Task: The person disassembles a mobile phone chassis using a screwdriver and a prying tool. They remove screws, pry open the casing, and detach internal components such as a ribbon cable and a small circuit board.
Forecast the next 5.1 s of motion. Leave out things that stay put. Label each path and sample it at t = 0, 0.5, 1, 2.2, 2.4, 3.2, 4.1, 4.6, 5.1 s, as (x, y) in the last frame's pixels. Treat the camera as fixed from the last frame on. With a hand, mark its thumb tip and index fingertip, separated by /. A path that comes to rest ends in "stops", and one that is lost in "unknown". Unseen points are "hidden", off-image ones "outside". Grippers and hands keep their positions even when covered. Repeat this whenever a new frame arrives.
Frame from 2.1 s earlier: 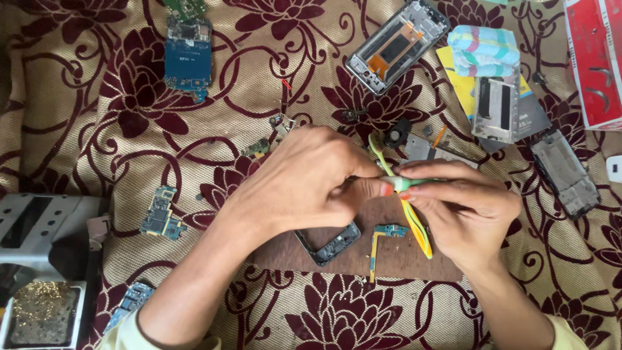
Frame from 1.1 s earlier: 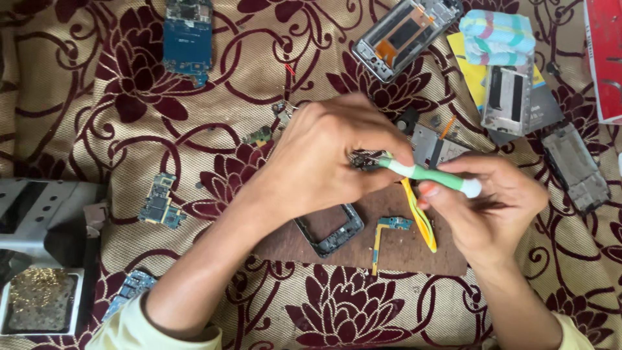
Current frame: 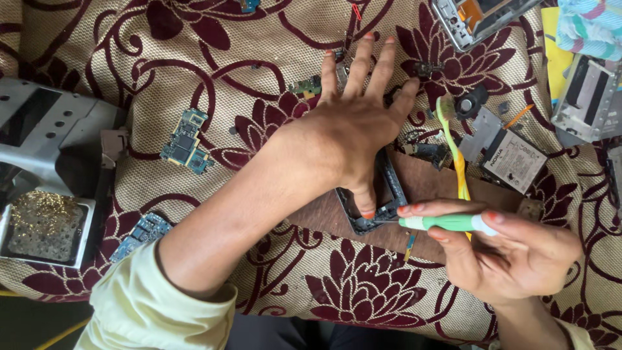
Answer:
green and white screwdriver: (439, 223) (439, 221) (438, 218) (430, 216) (430, 211) (423, 190) (430, 225) (439, 242) (451, 235)
black plastic phone midframe: (367, 190) (369, 188) (369, 190) (368, 187) (366, 188) (365, 188) (375, 194) (380, 196) (388, 200)
left hand: (362, 219)/(414, 78) (362, 217)/(413, 87) (362, 215)/(413, 90) (362, 214)/(413, 94) (360, 214)/(407, 97) (360, 214)/(406, 97) (366, 208)/(405, 109) (372, 205)/(412, 102) (378, 190)/(412, 110)
right hand: (443, 227)/(453, 202) (447, 229)/(447, 205) (445, 217)/(502, 194) (417, 231)/(413, 206) (411, 223)/(412, 199) (399, 205)/(467, 179) (401, 237)/(409, 208) (410, 229)/(406, 196) (491, 235)/(402, 236)

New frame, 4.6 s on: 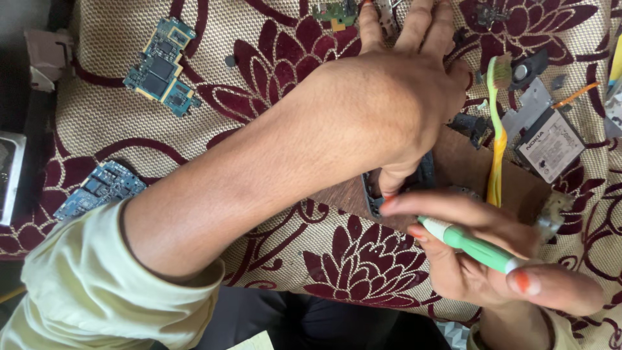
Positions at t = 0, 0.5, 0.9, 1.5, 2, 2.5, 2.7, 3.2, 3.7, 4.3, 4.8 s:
green and white screwdriver: (465, 242) (482, 236) (477, 238) (460, 237) outside outside outside (618, 193) (552, 199) (532, 195) (527, 170)
black plastic phone midframe: (398, 177) (407, 183) (399, 181) (396, 173) (416, 182) (485, 113) (507, 89) (397, 122) (406, 132) (404, 135) (393, 150)
left hand: (388, 187)/(459, 65) (397, 169)/(459, 77) (385, 193)/(463, 64) (385, 199)/(465, 67) (372, 241)/(479, 115) (466, 123)/(497, 103) (509, 54)/(498, 62) (427, 151)/(392, 121) (405, 160)/(408, 119) (405, 165)/(452, 96) (377, 156)/(393, 128)
right hand: (433, 223)/(430, 181) (541, 248)/(417, 225) (501, 244)/(418, 221) (429, 233)/(514, 241) outside outside outside (574, 165)/outside (510, 172)/(605, 205) (487, 170)/(571, 205) (486, 148)/(571, 172)

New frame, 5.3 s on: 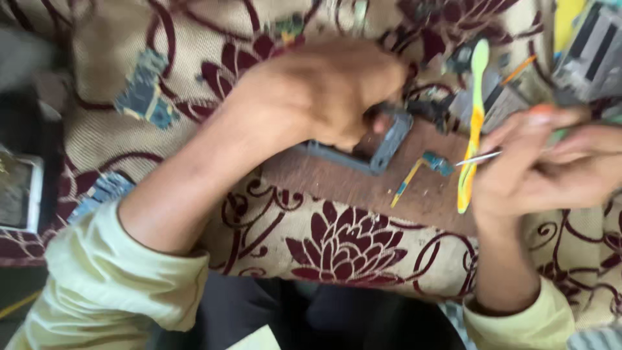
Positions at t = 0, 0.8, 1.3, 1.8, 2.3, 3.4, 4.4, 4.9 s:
green and white screwdriver: (554, 137) (550, 128) (543, 144) (543, 153) (534, 153) (398, 198) (404, 188) (416, 192)
black plastic phone midframe: (355, 138) (316, 200) (332, 176) (356, 156) (360, 155) (360, 160) (379, 122) (381, 122)
left hand: (359, 126)/(363, 113) (321, 200)/(365, 149) (343, 135)/(363, 116) (358, 116)/(365, 110) (305, 134)/(308, 108) (318, 128)/(326, 118) (337, 128)/(352, 75) (336, 126)/(359, 88)
right hand: (536, 114)/(536, 135) (507, 115)/outside (501, 134)/outside (507, 143)/outside (491, 145)/(604, 135) (359, 205)/(407, 194) (400, 212)/(411, 180) (404, 190)/(416, 170)

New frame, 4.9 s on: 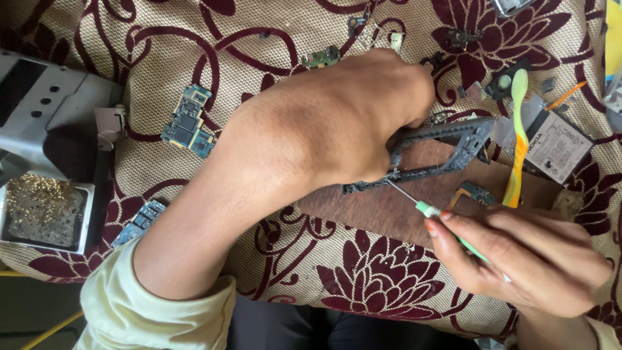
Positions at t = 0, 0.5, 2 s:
green and white screwdriver: (452, 228) (431, 214) (418, 248)
left hand: (374, 155)/(400, 121) (427, 151)/(411, 107) (429, 149)/(406, 109)
right hand: (439, 225)/(454, 207) (432, 228)/(439, 208) (421, 243)/(413, 211)

